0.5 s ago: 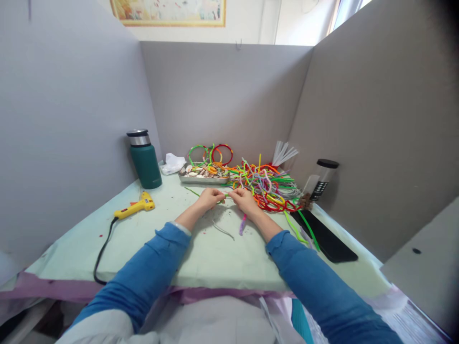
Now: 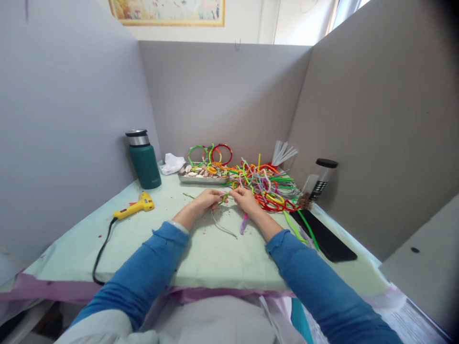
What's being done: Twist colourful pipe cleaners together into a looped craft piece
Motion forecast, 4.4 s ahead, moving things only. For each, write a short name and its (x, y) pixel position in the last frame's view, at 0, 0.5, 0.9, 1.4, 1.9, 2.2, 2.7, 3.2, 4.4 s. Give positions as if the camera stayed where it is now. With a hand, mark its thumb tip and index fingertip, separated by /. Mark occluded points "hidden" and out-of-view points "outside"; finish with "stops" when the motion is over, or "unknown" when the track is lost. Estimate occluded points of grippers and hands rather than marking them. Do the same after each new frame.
green pipe cleaner: (204, 202) (203, 203) (217, 199) (214, 200) (215, 198) (212, 187) (206, 188) (204, 190) (200, 193)
left hand: (226, 199)/(227, 201) (224, 198)/(225, 196) (225, 195)/(225, 197) (227, 191)/(223, 200) (226, 190)/(224, 198) (222, 183)/(223, 188) (227, 195)/(224, 200) (225, 192)/(223, 200) (223, 194)/(224, 193)

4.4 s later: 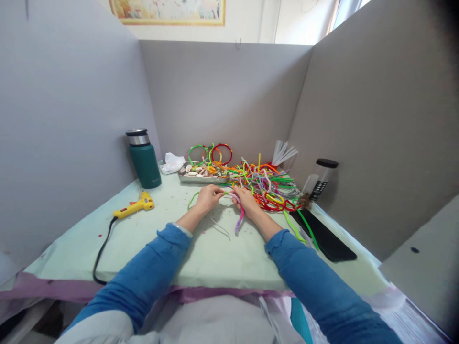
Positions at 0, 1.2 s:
green pipe cleaner: (200, 193) (220, 201)

